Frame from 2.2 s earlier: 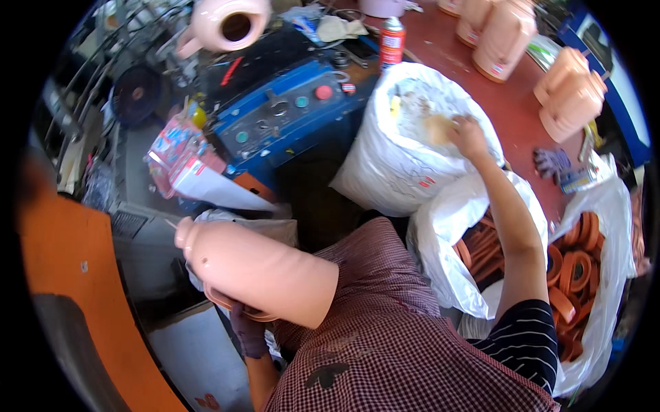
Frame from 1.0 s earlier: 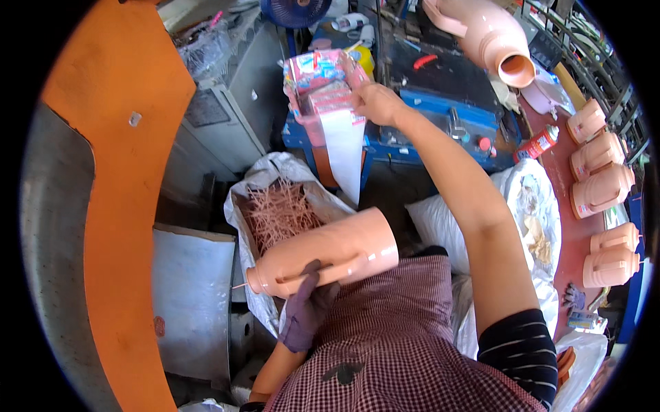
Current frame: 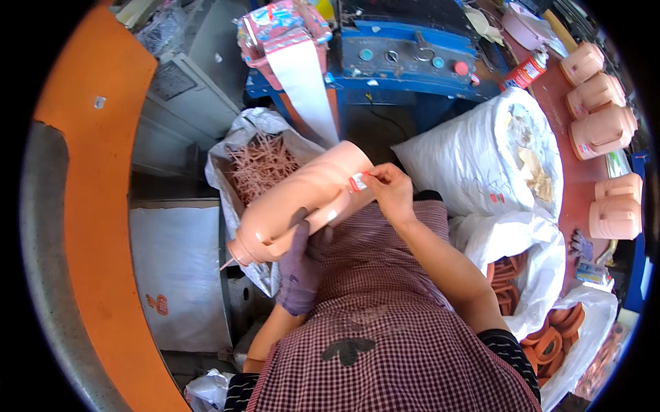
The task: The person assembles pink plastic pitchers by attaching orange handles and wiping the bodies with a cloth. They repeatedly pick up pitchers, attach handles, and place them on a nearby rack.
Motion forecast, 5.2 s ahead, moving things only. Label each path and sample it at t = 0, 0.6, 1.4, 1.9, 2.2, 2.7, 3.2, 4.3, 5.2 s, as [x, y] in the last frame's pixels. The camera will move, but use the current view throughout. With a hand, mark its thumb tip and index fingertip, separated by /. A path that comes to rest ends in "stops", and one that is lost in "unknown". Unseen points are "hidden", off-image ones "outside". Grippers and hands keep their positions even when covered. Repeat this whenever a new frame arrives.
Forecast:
pink plastic pitcher: [302, 201] [298, 201] [326, 187] [303, 259] [287, 257] [238, 203] [315, 182] [382, 204] [392, 198]
thin pink plastic sprue: [226, 264] [226, 268] [187, 157] [368, 175] [324, 211] hidden hidden hidden hidden
left hand: [311, 229]/[305, 209] [304, 229]/[308, 212] [186, 157]/[219, 132] [343, 254]/[351, 131] [326, 287]/[336, 151] [210, 219]/[128, 148] [301, 212]/[217, 123] [427, 237]/[427, 188] [418, 243]/[408, 181]
right hand: [364, 177]/[369, 176] [365, 174]/[368, 162] [396, 267]/[391, 236] [358, 238]/[348, 207] [330, 285]/[326, 263] [418, 186]/[412, 171] [513, 148]/[516, 152] [412, 238]/[404, 223] [409, 235]/[401, 222]

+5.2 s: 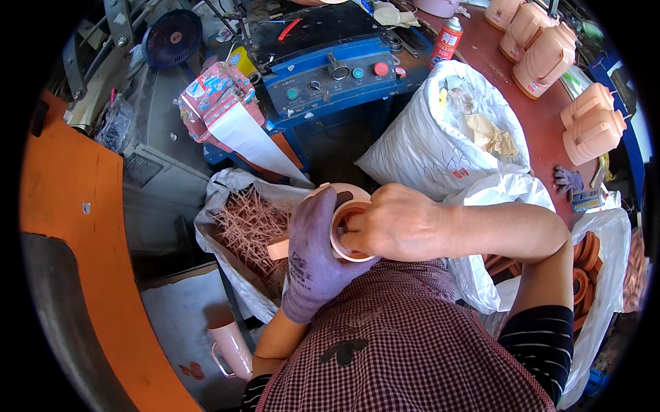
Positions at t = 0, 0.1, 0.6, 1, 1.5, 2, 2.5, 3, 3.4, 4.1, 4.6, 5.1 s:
pink plastic pitcher: [338, 218] [335, 217] [328, 214] [341, 217] [334, 223] [281, 221] [185, 51] outside outside outside outside outside
pink plastic pitcher: outside outside outside outside outside outside [444, 163] [461, 235] [451, 227] [450, 247] [426, 233] [332, 187]
round orange pitcher base: hidden hidden hidden hidden hidden hidden hidden hidden hidden [599, 291] [580, 288] [449, 279]
white sealing ring: [354, 231] [349, 229] [342, 223] [363, 226] [359, 232] hidden hidden hidden hidden hidden hidden hidden
left hand: [378, 247]/[345, 199] [377, 247]/[344, 196] [368, 236]/[329, 191] [385, 241]/[351, 197] [375, 244]/[351, 202] [286, 237]/[210, 187] [169, 100]/[38, 145] [321, 3]/outside [319, 4]/outside [327, 6]/outside [414, 229]/[421, 148] [238, 191]/[250, 180]
right hand: [368, 243]/[355, 235] [366, 242]/[358, 235] [362, 238]/[336, 231] [373, 242]/[363, 235] [375, 250]/[374, 250] [324, 5]/outside [502, 202]/[513, 162] [473, 214]/[482, 182] [459, 203]/[470, 172] [444, 213]/[466, 176] [562, 284]/[571, 284] [436, 257]/[430, 246]

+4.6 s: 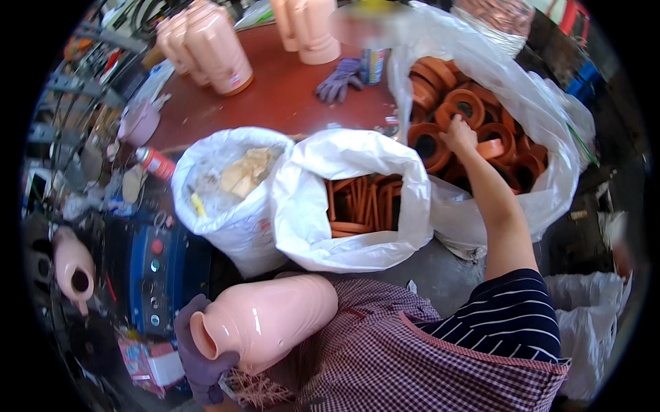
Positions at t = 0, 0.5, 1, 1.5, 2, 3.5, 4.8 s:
pink plastic pitcher: [266, 321] [227, 336] [240, 372] [262, 355] [258, 385] [235, 366] [335, 272]
round orange pitcher base: [461, 109] [317, 323] [264, 327] [186, 359] [281, 288] hidden hidden
orange U-shaped handle: hidden hidden hidden hidden hidden [214, 183] [183, 304]
left hand: [236, 351]/[191, 302] [204, 397]/[203, 384] [275, 408]/[257, 408] [278, 404]/[269, 398] outside [220, 401]/[165, 384] [225, 333]/[233, 318]
right hand: [447, 130]/[454, 116] [312, 302]/[306, 296] [274, 292]/[282, 289] [239, 336]/[220, 311] [247, 274]/[265, 289] [251, 171]/[247, 166] [254, 252]/[269, 262]

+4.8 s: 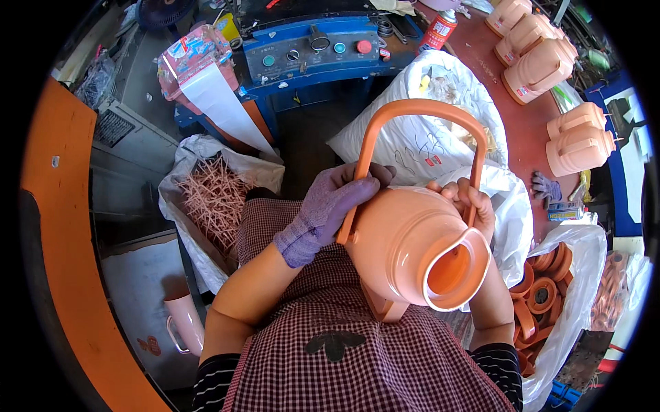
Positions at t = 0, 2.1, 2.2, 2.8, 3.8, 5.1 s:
pink plastic pitcher: [412, 247] [540, 68] stops
pink plastic pitcher: [187, 322] [186, 315] [187, 315] [194, 325] [164, 228] [232, 212]
orange U-shaped handle: [421, 122] hidden hidden [557, 71] stops
red and white sticker: hidden hidden hidden hidden [198, 78] [283, 183]
left hand: [376, 176]/[388, 178] [191, 326]/[184, 330] [188, 330]/[182, 334] [191, 348]/[185, 348] [190, 272]/[177, 263] [248, 261]/[233, 242]
right hand: [474, 189]/[470, 206] [532, 109]/[533, 107] [531, 112]/[532, 109] [267, 72]/[276, 63] [203, 81]/[204, 76] [287, 177]/[291, 179]

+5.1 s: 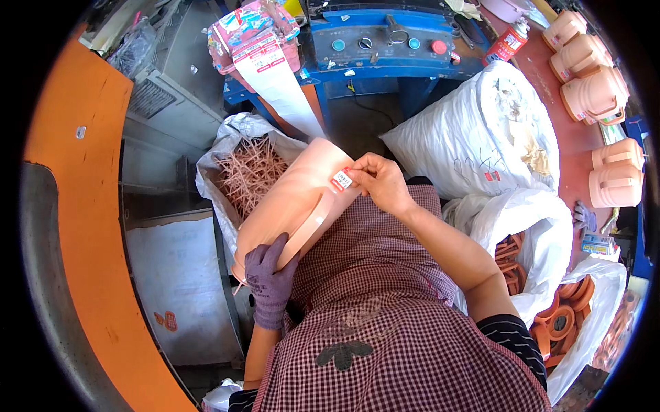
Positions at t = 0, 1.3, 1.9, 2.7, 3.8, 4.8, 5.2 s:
pink plastic pitcher: [297, 211] [302, 205] [314, 192] [274, 186] [278, 287] [226, 185] [244, 175]
red and white sticker: [343, 179] [336, 180] [400, 204] hidden hidden hidden hidden
thin pink plastic sprue: [237, 288] hidden [202, 209] [170, 101] [315, 202] hidden hidden
left hand: [296, 257]/[283, 236] [282, 256]/[271, 237] [214, 248]/[218, 222] [196, 94]/[202, 101] [335, 255]/[292, 163] [242, 162]/[146, 125] [191, 166]/[116, 125]
right hand: [349, 174]/[352, 176] [360, 140]/[346, 163] [405, 165]/[385, 164] [368, 256]/[365, 254] [334, 276]/[320, 236] [407, 151]/[382, 132] [492, 207]/[491, 200]

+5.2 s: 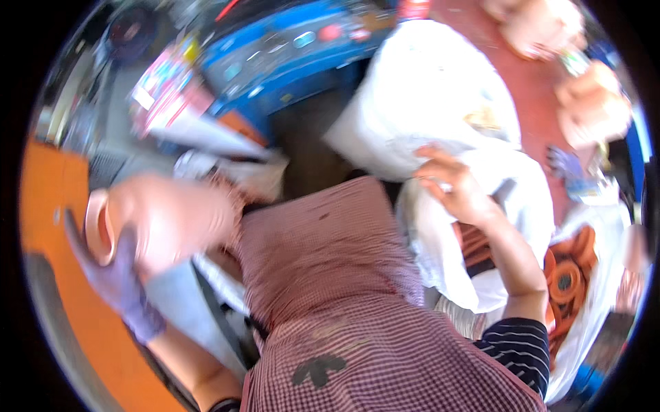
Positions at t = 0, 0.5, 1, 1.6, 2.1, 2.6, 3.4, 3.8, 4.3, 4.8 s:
pink plastic pitcher: [160, 221] [208, 227] [208, 196] [191, 199] [195, 200] [209, 201] [198, 195] [208, 207] [203, 202] [219, 211]
beige cloth: [482, 119] [456, 102] [307, 114] [205, 217] [213, 225] [221, 175] [203, 250] [253, 164] [465, 82] [476, 96]
left hand: [117, 227]/[69, 210] [165, 207]/[132, 185] [170, 146]/[149, 135] [167, 165]/[151, 154] [174, 165]/[161, 156] [173, 165]/[158, 152] [177, 165]/[160, 153] [181, 169]/[160, 154] [166, 195]/[129, 155] [245, 229]/[175, 168]
right hand: [427, 186]/[424, 179] [473, 108]/[481, 95] [334, 122]/[329, 112] [230, 232]/[226, 229] [238, 243]/[228, 237] [234, 167]/[233, 163] [235, 235]/[227, 225] [291, 149]/[285, 142] [471, 94]/[469, 95] [454, 120]/[459, 119]

